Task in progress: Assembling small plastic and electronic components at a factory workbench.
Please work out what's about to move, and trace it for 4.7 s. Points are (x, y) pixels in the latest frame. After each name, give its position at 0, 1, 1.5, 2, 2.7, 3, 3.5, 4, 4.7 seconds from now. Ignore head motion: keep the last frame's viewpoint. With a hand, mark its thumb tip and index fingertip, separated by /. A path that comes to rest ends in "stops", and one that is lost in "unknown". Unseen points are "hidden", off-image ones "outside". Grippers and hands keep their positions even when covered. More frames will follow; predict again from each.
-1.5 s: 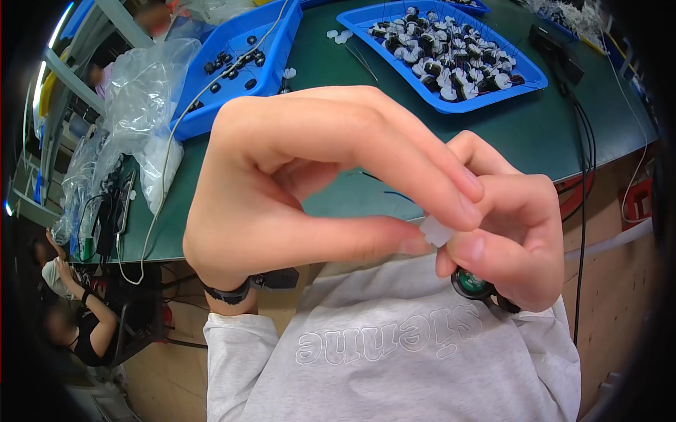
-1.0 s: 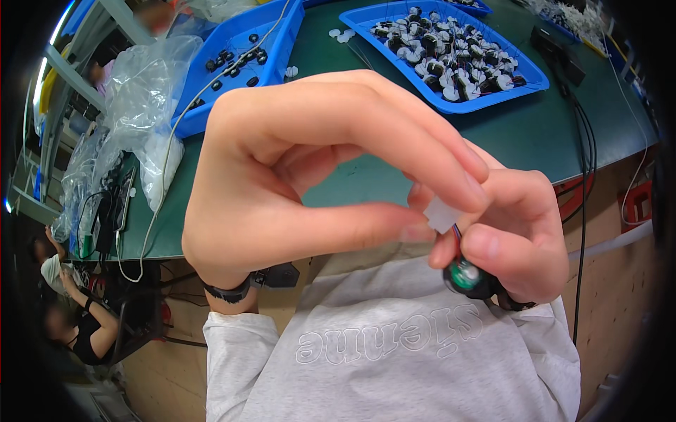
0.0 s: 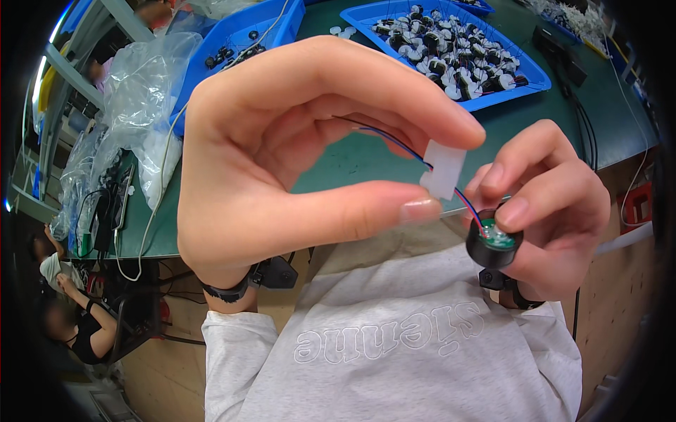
white plastic cap: (444, 170) (461, 222) (468, 233) (467, 217) (477, 158) (482, 168) (494, 191) (487, 180) (504, 211)
black round component with wires: (493, 239) (486, 249) (486, 258) (480, 239) (472, 182) (466, 187) (472, 177) (473, 158) (503, 183)
left hand: (370, 208)/(376, 120) (411, 268)/(429, 185) (419, 268)/(444, 196) (419, 243)/(444, 194) (433, 150)/(402, 54) (448, 225)/(465, 133) (456, 233)/(464, 122) (448, 211)/(455, 114) (466, 228)/(491, 128)
right hand: (478, 256)/(504, 219) (479, 273)/(506, 201) (473, 269)/(500, 220) (471, 273)/(486, 170) (469, 187)/(512, 135) (471, 211)/(512, 168) (491, 251)/(507, 169) (466, 234)/(505, 156) (543, 292)/(530, 117)

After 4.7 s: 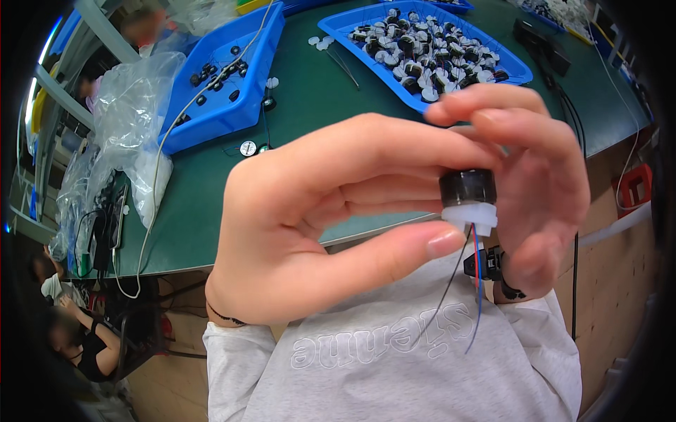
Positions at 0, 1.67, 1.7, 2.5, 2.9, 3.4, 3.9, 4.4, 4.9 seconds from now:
white plastic cap: (470, 216) (477, 267) (479, 268) (471, 199) (445, 181) (440, 185) (442, 146) (460, 141) (455, 140)
black round component with wires: (468, 188) (479, 257) (481, 257) (463, 173) (444, 200) (435, 200) (438, 167) (459, 165) (457, 163)
left hand: (430, 236)/(453, 132) (439, 243)/(472, 240) (443, 245)/(474, 241) (461, 203)/(454, 147) (418, 142)/(441, 162) (407, 145)/(437, 167) (405, 128)/(430, 134) (417, 146)/(438, 127) (421, 150)/(441, 130)
right hand: (519, 295)/(494, 116) (470, 308)/(466, 164) (474, 308)/(472, 168) (481, 307)/(447, 115) (413, 208)/(464, 157) (412, 203)/(452, 163) (419, 178)/(452, 134) (429, 169)/(472, 119) (442, 170)/(466, 135)

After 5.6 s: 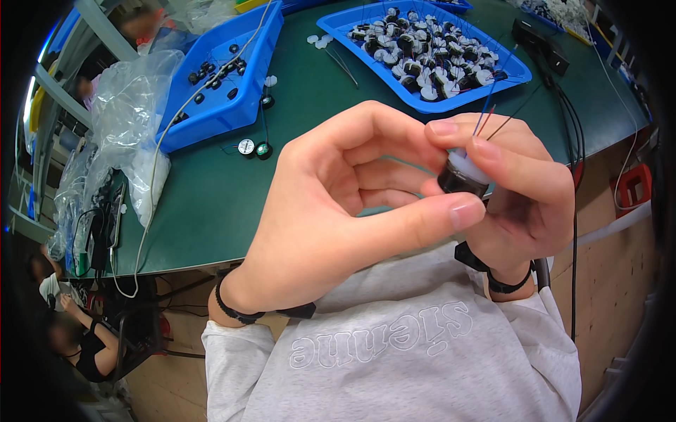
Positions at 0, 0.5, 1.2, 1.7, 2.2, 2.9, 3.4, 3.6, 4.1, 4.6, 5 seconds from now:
white plastic cap: (467, 167) (491, 100) (503, 48) hidden hidden hidden hidden hidden hidden hidden hidden
black round component with wires: (462, 183) (459, 165) (502, 60) hidden hidden hidden hidden hidden hidden hidden hidden
black round component with wires: (263, 150) (263, 150) hidden hidden (268, 171) hidden hidden hidden hidden hidden (268, 154)
white plastic cap: (270, 80) (270, 80) (270, 80) (270, 80) (270, 80) (270, 80) (270, 80) (270, 80) (199, 116) (226, 77) (356, 111)
left hand: (448, 222)/(440, 145) (453, 197)/(433, 150) (272, 162)/(275, 141) (269, 176)/(276, 152) (277, 174)/(276, 163) (283, 168)/(280, 161) (284, 174)/(284, 165) (286, 178)/(288, 167) (293, 177)/(292, 165) (303, 168)/(300, 153) (320, 154)/(331, 130)
right hand: (430, 197)/(483, 148) (434, 168)/(463, 134) (482, 68)/(497, 32) (433, 132)/(433, 118) (417, 148)/(419, 139) (394, 135)/(391, 128) (293, 95)/(282, 78) (292, 104)/(274, 87) (288, 107)/(273, 87) (320, 77)/(316, 57) (400, 119)/(385, 105)

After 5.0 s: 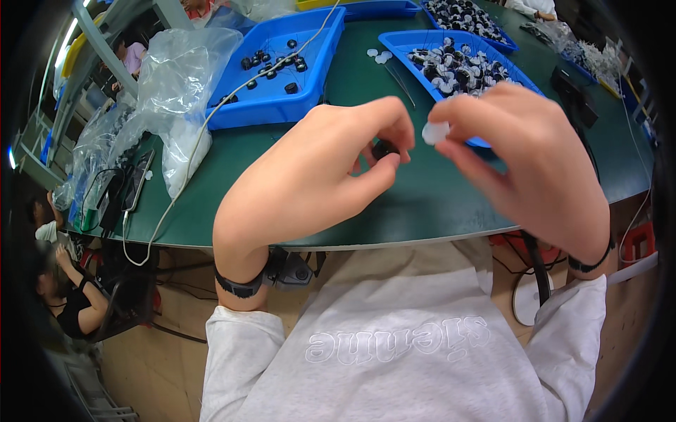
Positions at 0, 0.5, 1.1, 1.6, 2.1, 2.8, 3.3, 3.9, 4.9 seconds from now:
black round component with wires: (384, 151) (387, 133) (381, 142) (377, 148) (376, 141) (376, 144) (382, 134) hidden (451, 209)
white plastic cap: (435, 132) (415, 122) (409, 126) (404, 133) (404, 124) (404, 130) (410, 118) (436, 161) (438, 157)
left hand: (393, 162)/(403, 143) (399, 146)/(424, 118) (409, 149)/(389, 147) (408, 148)/(395, 149) (410, 143)/(393, 145) (411, 148)/(389, 144) (424, 136)/(398, 142) (434, 199)/(446, 216) (418, 188)/(476, 210)
right hand: (464, 147)/(458, 132) (431, 138)/(446, 123) (539, 287)/(571, 236) (579, 172)/(609, 94) unknown

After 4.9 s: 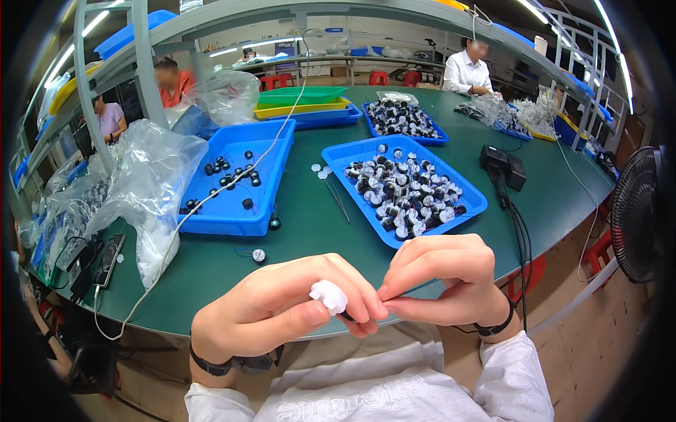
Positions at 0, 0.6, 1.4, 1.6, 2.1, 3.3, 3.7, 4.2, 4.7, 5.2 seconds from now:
black round component with wires: (346, 314) (346, 309) (329, 260) (330, 247) (354, 276) (369, 277) (364, 276) hidden hidden hidden
white plastic cap: (328, 296) (327, 287) (303, 232) (302, 229) (331, 267) (322, 250) (328, 256) (372, 265) (372, 264) (367, 266)
left hand: (326, 306)/(364, 312) (322, 300)/(359, 307) (292, 231)/(335, 250) (302, 232)/(340, 240) (342, 281)/(370, 271) (323, 258)/(360, 241) (332, 272)/(367, 246) (368, 287)/(394, 260) stops
right hand: (384, 307)/(387, 294) (405, 297)/(405, 287) (472, 199)/(475, 189) (440, 247)/(435, 238) (401, 260)/(387, 242) (391, 254)/(391, 245) (384, 252)/(382, 242) (386, 250)/(394, 248) (388, 249)/(393, 246) (390, 255)/(393, 240)

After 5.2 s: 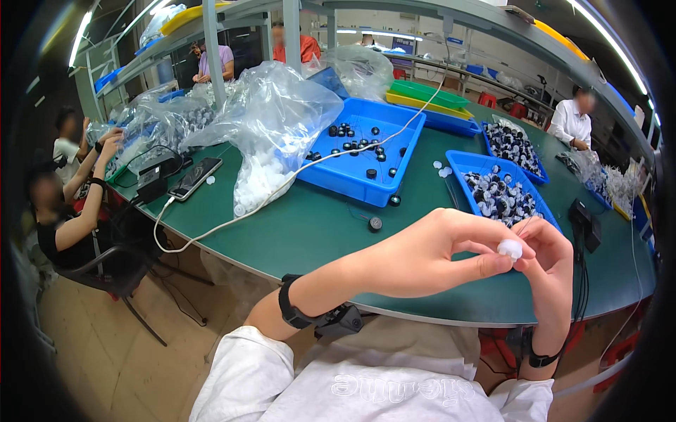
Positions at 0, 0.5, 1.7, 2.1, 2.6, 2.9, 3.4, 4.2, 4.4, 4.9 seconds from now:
white plastic cap: (509, 250) (508, 253) (510, 245) (510, 248) (511, 249) (511, 248) (512, 255) (513, 260) (514, 261) (514, 273)
left hand: (506, 265)/(525, 251) (503, 272)/(523, 256) (505, 265)/(524, 249) (507, 270)/(527, 252) (507, 268)/(527, 255) (507, 268)/(527, 255) (510, 274)/(529, 264) (511, 282)/(530, 273) (509, 286)/(527, 276) (514, 293)/(529, 291)
right hand: (514, 253)/(518, 242) (511, 251)/(516, 246) (516, 249)/(518, 240) (523, 242)/(522, 239) (532, 232)/(524, 225) (535, 232)/(527, 226) (536, 238)/(524, 230) (547, 251)/(532, 247) (552, 248)/(529, 244) (559, 273)/(537, 259)

